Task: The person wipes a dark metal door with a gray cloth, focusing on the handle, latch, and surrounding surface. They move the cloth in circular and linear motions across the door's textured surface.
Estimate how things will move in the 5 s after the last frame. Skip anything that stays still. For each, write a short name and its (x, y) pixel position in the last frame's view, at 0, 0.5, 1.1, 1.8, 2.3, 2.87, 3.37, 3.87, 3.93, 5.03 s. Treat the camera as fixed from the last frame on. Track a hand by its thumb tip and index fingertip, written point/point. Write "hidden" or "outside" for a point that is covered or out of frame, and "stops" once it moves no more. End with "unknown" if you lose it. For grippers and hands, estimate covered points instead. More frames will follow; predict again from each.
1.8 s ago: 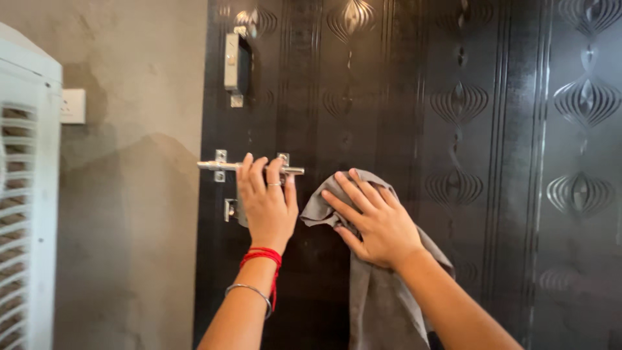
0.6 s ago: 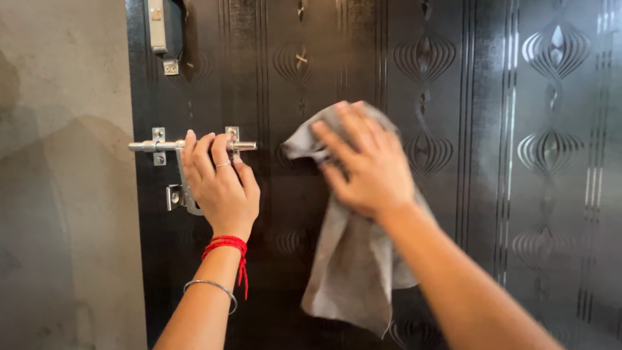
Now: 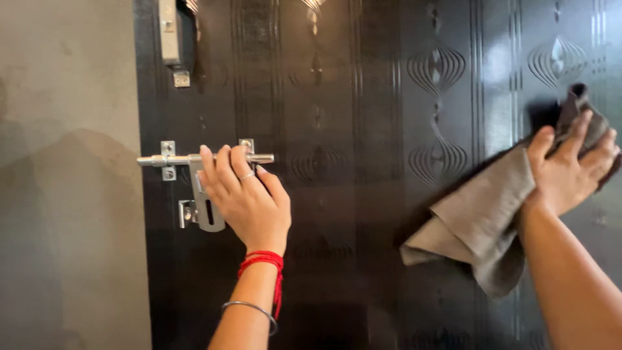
gray cloth: (510, 194) (348, 226) (494, 221) (369, 239) (492, 218) (379, 244) (426, 227) (467, 213) (450, 221) (556, 256)
left hand: (261, 171)/(239, 147) (255, 175)/(236, 150) (227, 180)/(205, 148) (329, 174)/(331, 132) (337, 175)/(329, 135) (333, 182)/(334, 142) (334, 182)/(337, 145) (337, 180)/(339, 143) (337, 181)/(338, 144) (344, 182)/(348, 148)
right hand: (540, 127)/(584, 106) (328, 169)/(329, 127) (484, 166)/(507, 129) (343, 185)/(338, 147) (483, 154)/(506, 124) (365, 198)/(365, 156) unknown

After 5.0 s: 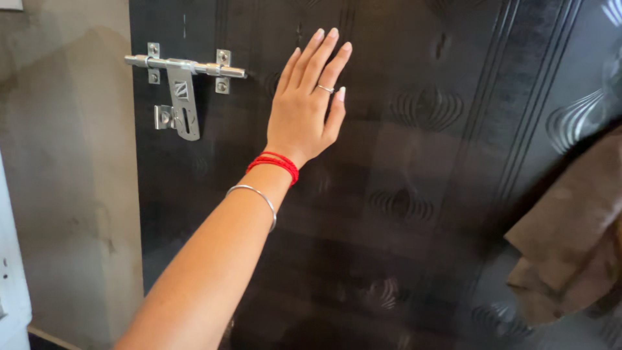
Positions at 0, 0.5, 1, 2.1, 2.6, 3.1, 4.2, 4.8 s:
gray cloth: (578, 224) (582, 189) (597, 168) (418, 96) (498, 114) (431, 102) (404, 106) outside
left hand: (338, 91)/(347, 43) (323, 76)/(326, 23) (316, 62)/(310, 2) (337, 38)/outside (338, 21)/outside (354, 14)/outside (352, 7)/outside outside
right hand: (530, 117)/(559, 60) (611, 105)/outside outside (421, 22)/outside (528, 23)/outside (433, 30)/outside (407, 43)/outside outside

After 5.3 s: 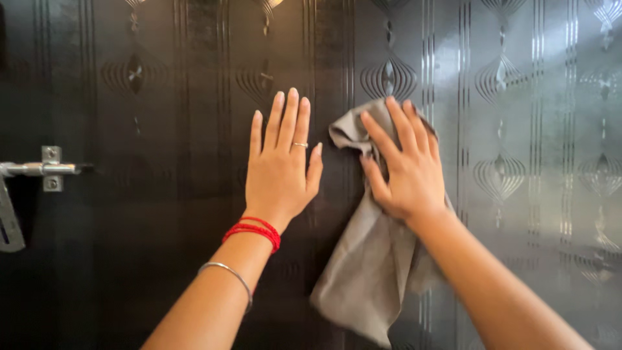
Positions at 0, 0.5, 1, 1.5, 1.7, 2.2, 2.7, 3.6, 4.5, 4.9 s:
gray cloth: (384, 219) (499, 193) (384, 229) (482, 191) (520, 227) (435, 208) (589, 231) (596, 204) (401, 209) (488, 239)
left hand: (318, 150)/(303, 102) (320, 149)/(303, 101) (325, 153)/(310, 104) (322, 152)/(315, 104) (324, 150)/(317, 101) (343, 151)/(322, 95) (345, 147)/(318, 88) (336, 139)/(317, 81) (344, 153)/(327, 95) (351, 156)/(333, 95)
right hand: (371, 164)/(371, 122) (509, 126)/(531, 102) (367, 171)/(376, 129) (500, 117)/(525, 84) (521, 159)/(552, 132) (432, 134)/(446, 93) (614, 147)/outside (621, 126)/outside (385, 141)/(393, 97) (493, 163)/(519, 132)

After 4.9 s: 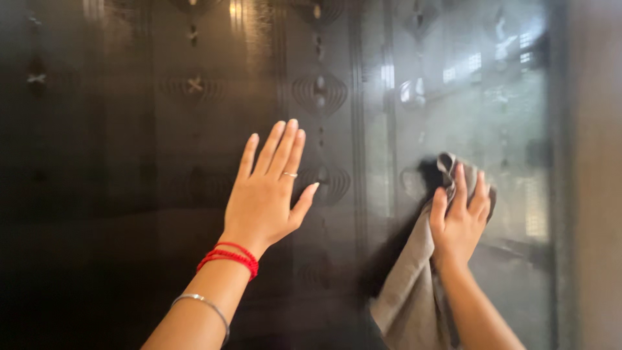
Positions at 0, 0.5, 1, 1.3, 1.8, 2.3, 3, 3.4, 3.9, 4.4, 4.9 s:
gray cloth: (432, 258) (367, 266) (442, 293) (421, 262) (509, 304) (383, 267) (379, 221) (291, 287) (355, 217) (269, 224) (275, 228)
left hand: (314, 185)/(299, 131) (313, 186)/(300, 130) (342, 184)/(329, 129) (368, 188)/(363, 132) (377, 191)/(373, 133) (377, 193)/(372, 134) (243, 169)/(226, 125) (239, 170)/(234, 134) (244, 201)/(237, 155) (265, 221)/(256, 161) (262, 223)/(263, 178)
right hand: (436, 191)/(456, 166) (356, 210)/(360, 169) (441, 228)/(463, 204) (421, 197)/(432, 163) (521, 247)/(551, 232) (366, 202)/(371, 169) (369, 174)/(378, 143) (260, 235)/(244, 193) (351, 152)/(364, 123) (267, 141)/(262, 119) (291, 161)/(289, 127)

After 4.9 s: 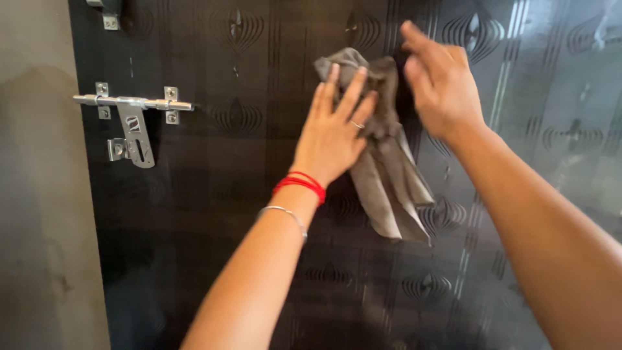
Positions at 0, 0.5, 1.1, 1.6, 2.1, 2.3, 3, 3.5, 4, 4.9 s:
gray cloth: (374, 146) (315, 148) (288, 141) (385, 207) (317, 168) (363, 189) (273, 186) (300, 232) (319, 190) (266, 223)
left hand: (361, 141)/(368, 94) (320, 115)/(308, 86) (305, 105)/(293, 64) (434, 199)/(407, 143) (325, 122)/(303, 71) (377, 149)/(364, 99) (273, 134)/(256, 93) (329, 217)/(359, 179) (309, 131)/(269, 97) (258, 166)/(220, 141)
right hand: (403, 73)/(403, 35) (405, 100)/(415, 53) (415, 100)/(424, 55) (417, 100)/(421, 57) (420, 104)/(425, 62) (418, 105)/(422, 62) (421, 117)/(423, 79) (421, 187)/(417, 149) (424, 192)/(419, 156) (433, 150)/(441, 112)

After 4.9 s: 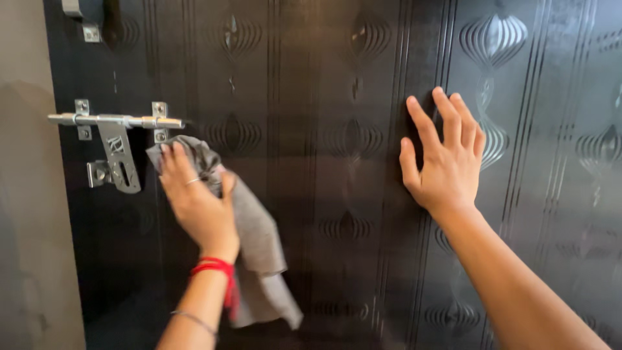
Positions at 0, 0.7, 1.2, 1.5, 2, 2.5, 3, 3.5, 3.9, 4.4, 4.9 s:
gray cloth: (233, 228) (206, 233) (289, 258) (226, 216) (328, 202) (244, 217) (337, 209) (241, 211) (317, 193) (249, 199) (347, 233)
left hand: (223, 169)/(177, 144) (209, 178)/(164, 148) (321, 244)/(338, 195) (247, 191)/(238, 140) (341, 168)/(330, 113) (269, 205)/(278, 153) (360, 195)/(362, 139) (276, 193)/(297, 149) (328, 149)/(316, 105) (276, 184)/(291, 140) (381, 227)/(410, 179)
right hand: (405, 145)/(411, 104) (395, 152)/(400, 113) (395, 157)/(398, 119) (393, 157)/(396, 118) (391, 158)/(394, 121) (391, 159)/(396, 122) (391, 160)/(393, 126) (392, 159)/(393, 125) (411, 153)/(442, 114) (435, 183)/(451, 145) (462, 178)/(489, 148)

